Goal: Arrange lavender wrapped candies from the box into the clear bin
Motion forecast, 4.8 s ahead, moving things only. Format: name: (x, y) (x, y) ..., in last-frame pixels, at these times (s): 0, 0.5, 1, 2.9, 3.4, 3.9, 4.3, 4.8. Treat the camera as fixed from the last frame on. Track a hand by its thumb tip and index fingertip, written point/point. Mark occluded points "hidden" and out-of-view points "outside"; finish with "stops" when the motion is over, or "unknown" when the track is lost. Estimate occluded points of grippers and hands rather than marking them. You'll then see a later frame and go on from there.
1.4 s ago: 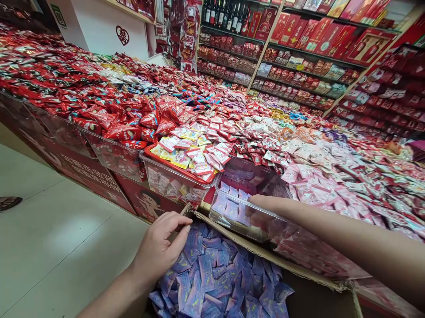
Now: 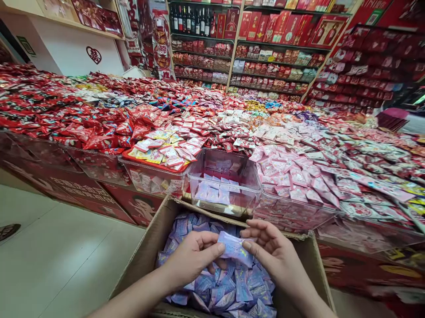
lavender wrapped candy: (234, 248) (228, 235) (224, 240) (233, 200) stops
lavender wrapped candy: hidden hidden hidden hidden hidden (231, 256) (221, 243) (219, 241)
left hand: (229, 248)/(233, 249) (219, 225)/(223, 218) (219, 227)/(215, 233) unknown
right hand: (247, 241)/(248, 225) (243, 253)/(236, 244) (234, 246)/(230, 239) (232, 211)/(231, 216) unknown

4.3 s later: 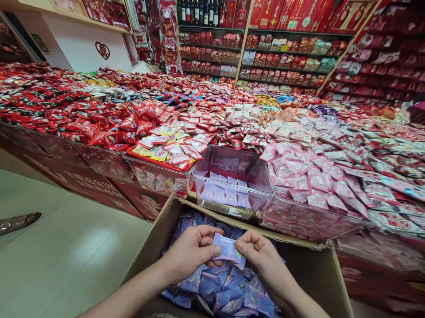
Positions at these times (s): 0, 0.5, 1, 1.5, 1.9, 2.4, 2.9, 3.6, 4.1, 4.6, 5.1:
lavender wrapped candy: (228, 249) (226, 247) (227, 255) (219, 256) (230, 167) (214, 171) (213, 172) (211, 173) (214, 175) stops
left hand: (227, 249)/(224, 235) (227, 258)/(224, 237) (223, 268)/(222, 234) (204, 254)/(210, 225) (174, 213)/(177, 204) (175, 220)/(183, 214) unknown
right hand: (236, 240)/(241, 248) (227, 256)/(232, 252) (230, 247)/(235, 250) (230, 258)/(231, 259) (232, 160)/(232, 161) (210, 171)/(213, 172) (208, 185)/(206, 175) (211, 169)/(207, 170) (213, 283)/(204, 255) (224, 271)/(219, 273) (235, 236)/(238, 238)

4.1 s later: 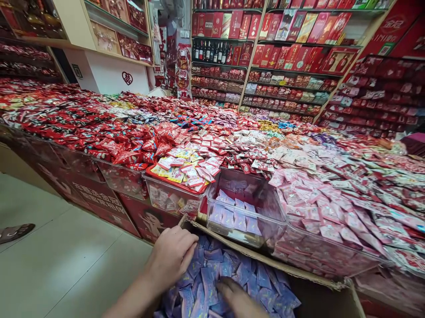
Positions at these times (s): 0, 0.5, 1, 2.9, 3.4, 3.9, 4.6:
lavender wrapped candy: hidden hidden (247, 274) (222, 198) stops
lavender wrapped candy: hidden hidden (228, 265) (205, 244) (202, 241) (199, 239) (240, 236)
left hand: (195, 243)/(200, 242) (197, 242)/(200, 242) (249, 281)/(242, 248) (205, 249)/(207, 236) unknown
right hand: outside/(214, 286) (238, 308)/(233, 309) (256, 265)/(257, 269) (225, 201)/(224, 197) (231, 210)/(226, 196) (229, 191)/(229, 187) (261, 222)/(263, 234)

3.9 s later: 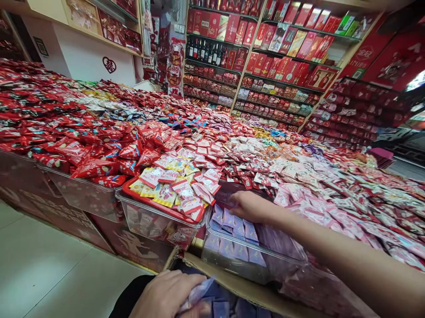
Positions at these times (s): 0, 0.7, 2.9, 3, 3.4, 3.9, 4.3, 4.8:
lavender wrapped candy: (197, 293) (255, 291) (233, 218) stops
lavender wrapped candy: hidden hidden hidden hidden outside outside outside (301, 246)
lavender wrapped candy: hidden hidden hidden hidden outside (258, 308) (249, 300) (232, 290)
left hand: (206, 310)/(210, 284) (248, 291)/(275, 312) (202, 305)/(205, 305) (211, 316)/(218, 310) outside/(278, 307) outside/(253, 282) (268, 315)/(247, 283) (239, 293)/(228, 265)
right hand: (231, 214)/(230, 207) (306, 298)/(304, 310) unknown

